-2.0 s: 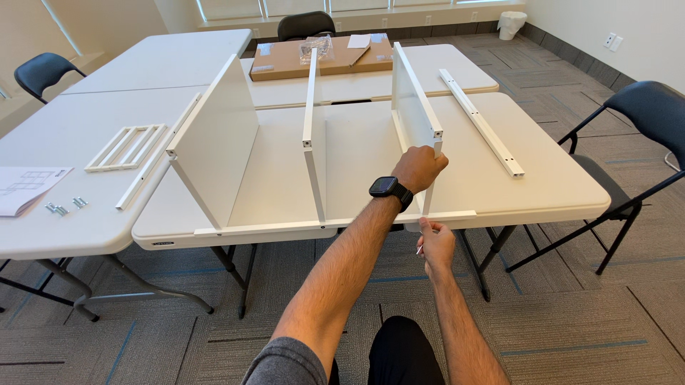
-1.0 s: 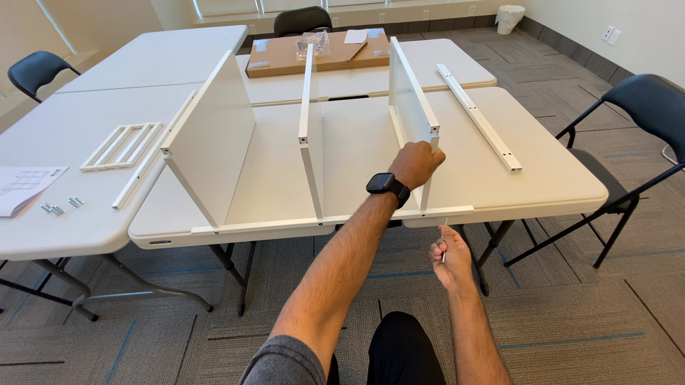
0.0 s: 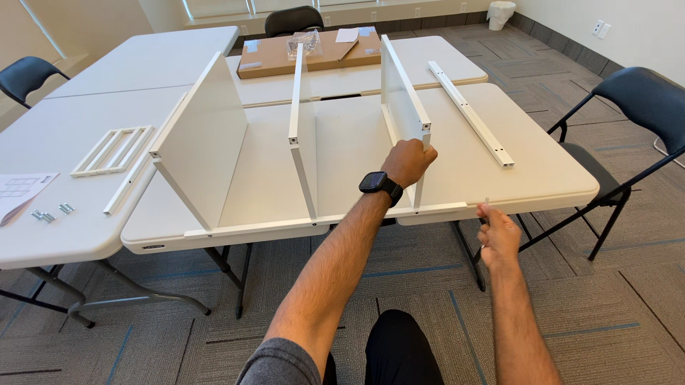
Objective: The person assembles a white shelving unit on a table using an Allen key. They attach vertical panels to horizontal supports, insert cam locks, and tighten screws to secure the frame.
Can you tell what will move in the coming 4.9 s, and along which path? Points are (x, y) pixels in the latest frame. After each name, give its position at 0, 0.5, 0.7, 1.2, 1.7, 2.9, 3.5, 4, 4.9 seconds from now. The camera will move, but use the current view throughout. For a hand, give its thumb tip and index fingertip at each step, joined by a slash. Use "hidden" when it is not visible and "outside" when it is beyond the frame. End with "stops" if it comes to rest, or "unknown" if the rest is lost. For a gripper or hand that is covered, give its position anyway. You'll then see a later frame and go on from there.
white shelf panel: (404, 114) (406, 118) (406, 118) (404, 121) (400, 116) (392, 120) (395, 120) (398, 118) (423, 116)
small silver screw: (486, 202) (501, 198) (500, 191) (505, 187) (513, 190) stops
left hand: (430, 148)/(421, 161) (432, 152)/(422, 167) (432, 152)/(420, 168) (427, 159)/(410, 165) (424, 150)/(407, 161) (389, 157)/(373, 146) (387, 159)/(363, 157) (389, 164)/(363, 163) (399, 182)/(391, 169)
right hand: (487, 207)/(484, 206) (489, 198)/(496, 199) (492, 188)/(498, 192) (499, 188)/(504, 187) (499, 186)/(516, 182) (430, 167)/(429, 183) (443, 160)/(442, 171) (444, 166)/(447, 160) (470, 169)/(474, 157)

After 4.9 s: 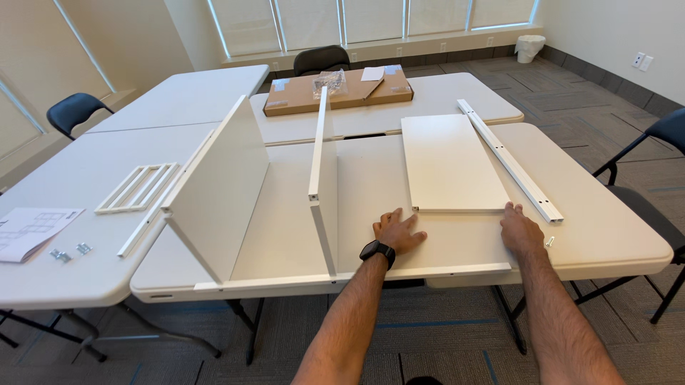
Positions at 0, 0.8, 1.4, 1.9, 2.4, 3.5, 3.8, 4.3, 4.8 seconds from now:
Allen key: hidden (461, 310) (376, 361) (384, 325) (344, 310) (340, 294) (338, 295) (331, 293) (332, 293)
left hand: (424, 233)/(415, 217) (455, 327)/(451, 320) outside (323, 340)/(323, 335) (316, 287)/(312, 281) (309, 295)/(307, 287) (315, 291)/(307, 288) (333, 291)/(326, 288) (334, 292)/(327, 289)
right hand: (504, 219)/(508, 206) (476, 265)/(470, 246) (369, 370)/(356, 345) (385, 329)/(370, 332) (341, 318)/(339, 318) (344, 303)/(338, 303) (343, 304)/(339, 308) (345, 302)/(342, 315) (344, 300)/(347, 311)

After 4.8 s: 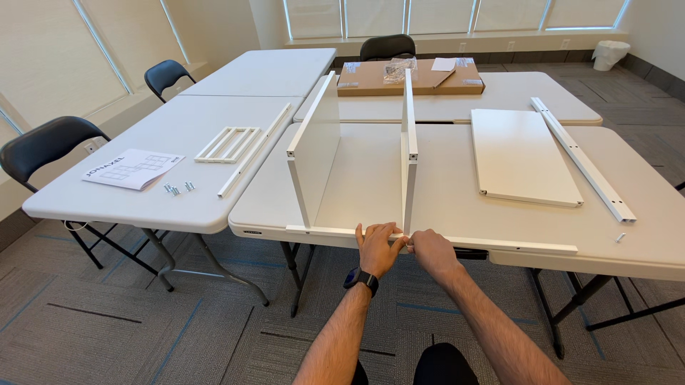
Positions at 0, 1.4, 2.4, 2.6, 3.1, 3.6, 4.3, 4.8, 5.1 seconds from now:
left hand: (409, 237)/(400, 236) (407, 239)/(401, 230) (403, 230)/(403, 230) (392, 232)/(395, 233) (394, 249)/(393, 251) (410, 249)/(409, 251) (400, 238)/(400, 240) (410, 232)/(405, 235) (400, 230)/(398, 231)
right hand: (415, 246)/(416, 255) (396, 240)/(420, 228) (398, 239)/(420, 210) (395, 240)/(419, 210) (397, 247)/(417, 210) (417, 250)/(416, 209) (410, 253)/(415, 210) (413, 243)/(415, 210) (409, 239)/(414, 211)

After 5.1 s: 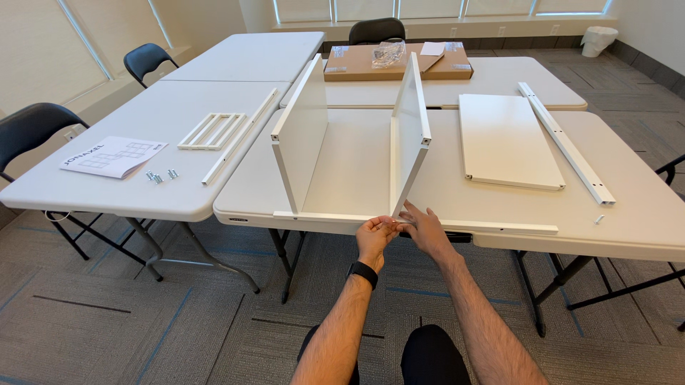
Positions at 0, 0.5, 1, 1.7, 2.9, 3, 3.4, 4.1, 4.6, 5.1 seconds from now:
white shelf panel: (410, 134) (409, 132) (409, 132) (410, 127) (402, 129) (404, 130) (401, 129) (410, 117) outside outside
white shelf panel: (302, 132) (302, 132) (302, 132) (302, 132) (302, 132) (302, 132) (302, 132) (302, 132) (305, 42) (313, 23)
long white post with holes: (412, 221) (412, 221) (414, 224) (414, 224) (414, 224) (414, 224) (416, 225) (431, 202) (464, 14) outside
Allen key: (399, 221) (385, 218) (401, 218) (418, 236) (413, 233) hidden hidden hidden hidden hidden
left hand: (390, 216)/(388, 218) (399, 210)/(390, 213) (402, 206)/(390, 209) (420, 169)/(412, 178) (407, 172)/(401, 186) (409, 173)/(403, 186) (406, 173)/(400, 186) (410, 192)/(402, 195) (432, 29)/(420, 36) outside
right hand: (399, 225)/(404, 197) (400, 223)/(402, 200) (403, 222)/(401, 214) (419, 235)/(418, 238) (416, 232)/(413, 232) (429, 231)/(419, 226) (403, 237)/(414, 219) (419, 214)/(422, 217) (430, 67)/(443, 68) outside

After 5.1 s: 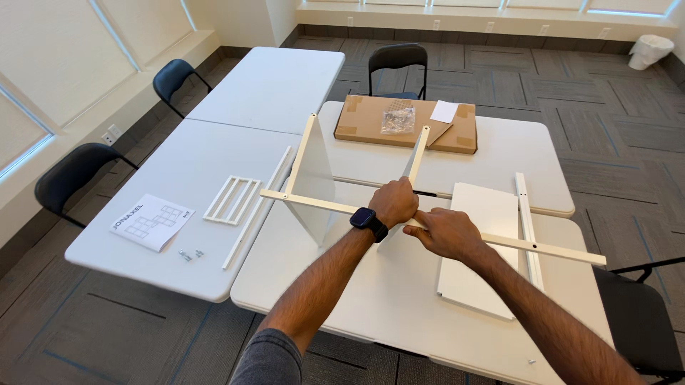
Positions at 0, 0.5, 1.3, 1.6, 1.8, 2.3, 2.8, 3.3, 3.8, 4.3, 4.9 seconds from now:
white shelf panel: (405, 187) (399, 171) (389, 166) (385, 168) stops
white shelf panel: (310, 182) (309, 163) (309, 146) (306, 147) (302, 148) (301, 148) (298, 146) (296, 138) stops
long white post with holes: (426, 226) (419, 193) (417, 169) (414, 166) (410, 165) (414, 165) (412, 159) (405, 156) (406, 158) stops
Allen key: hidden hidden hidden hidden hidden hidden (416, 143) (411, 146) (399, 146) (405, 151) (403, 151)
small silver screw: hidden hidden (399, 168) (398, 167) (397, 166) (393, 157) stops
left hand: (412, 196)/(404, 195) (416, 173)/(408, 157) (405, 142)/(408, 130) (404, 142)/(407, 129) (404, 142)/(407, 128) (403, 139)/(406, 127) (401, 136)/(403, 126) (395, 133)/(399, 123) (396, 134)/(400, 123) (400, 135)/(404, 126) (398, 134)/(405, 129)
right hand: (406, 227)/(424, 230) (404, 202)/(424, 202) (404, 177)/(422, 180) (401, 175)/(422, 177) (398, 175)/(419, 176) (409, 152)/(413, 155) (406, 145)/(410, 145) (403, 145)/(409, 148) (388, 146)/(389, 146) (393, 152)/(392, 148) (394, 154)/(390, 149)

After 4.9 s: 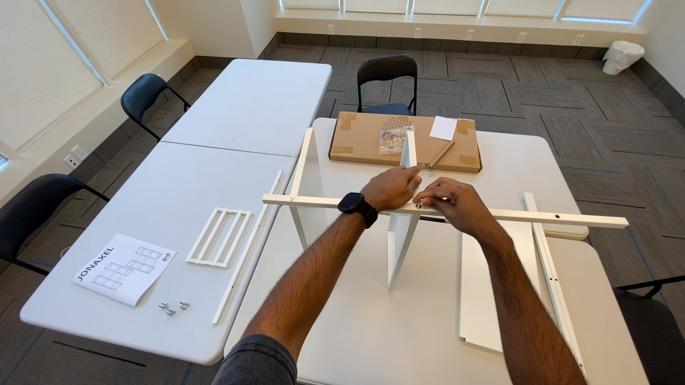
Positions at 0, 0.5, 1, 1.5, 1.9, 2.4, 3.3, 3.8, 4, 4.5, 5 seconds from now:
Allen key: (431, 199) (421, 193) (418, 189) (414, 186) (411, 184) (412, 183) (402, 194) (395, 198) (398, 202) (422, 214) (424, 195)
left hand: (420, 176)/(424, 167) (418, 178)/(420, 168) (415, 175)/(419, 167) (409, 172)/(412, 157) (403, 173)/(415, 158) (405, 174)/(419, 161) (411, 166)/(424, 175) (391, 181)/(415, 176) (389, 178)/(415, 176) (394, 177)/(415, 176) (394, 182)/(416, 176)
right hand: (420, 202)/(416, 197) (418, 197)/(421, 179) (415, 196)/(417, 173) (410, 202)/(416, 167) (411, 199)/(412, 169) (414, 200)/(414, 171) (409, 198)/(403, 192) (410, 199)/(402, 193) (413, 203)/(403, 198) (404, 234)/(405, 203) (435, 190)/(428, 188)

